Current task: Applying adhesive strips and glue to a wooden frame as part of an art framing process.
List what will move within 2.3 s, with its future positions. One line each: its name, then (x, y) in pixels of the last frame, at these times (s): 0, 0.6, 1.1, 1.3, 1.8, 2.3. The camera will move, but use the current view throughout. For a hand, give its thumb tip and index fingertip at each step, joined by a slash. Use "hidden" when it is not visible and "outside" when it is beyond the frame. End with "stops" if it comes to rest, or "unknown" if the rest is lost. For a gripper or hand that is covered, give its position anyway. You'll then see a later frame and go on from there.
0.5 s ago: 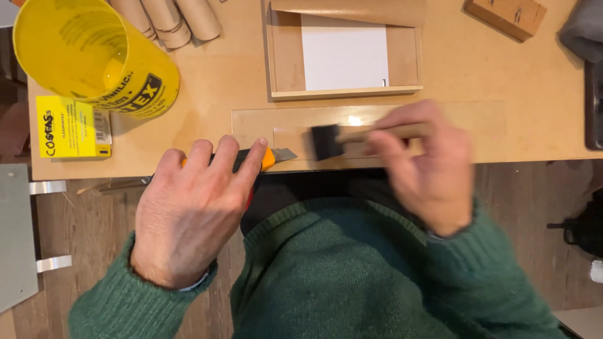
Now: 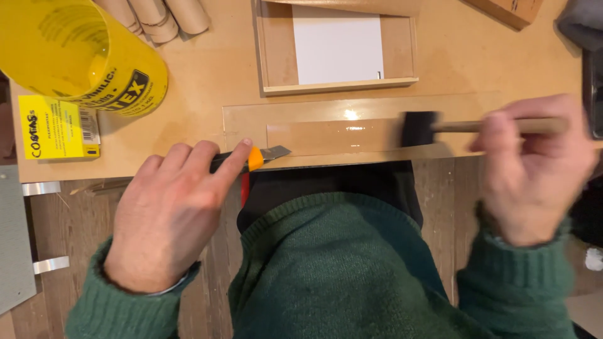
yellow and black utility knife: (226, 162) (156, 117) (156, 109) stops
black foam brush with wooden handle: (476, 126) (504, 92) (382, 117) (313, 117) (313, 94) (217, 111)
left hand: (211, 188)/(241, 144) (172, 139)/(164, 102) (168, 129)/(162, 94) stops
right hand: (490, 117)/(501, 122) (526, 98)/(521, 94) (366, 125)/(386, 114) (299, 133)/(321, 119) (294, 116)/(315, 92) (203, 134)/(229, 105)

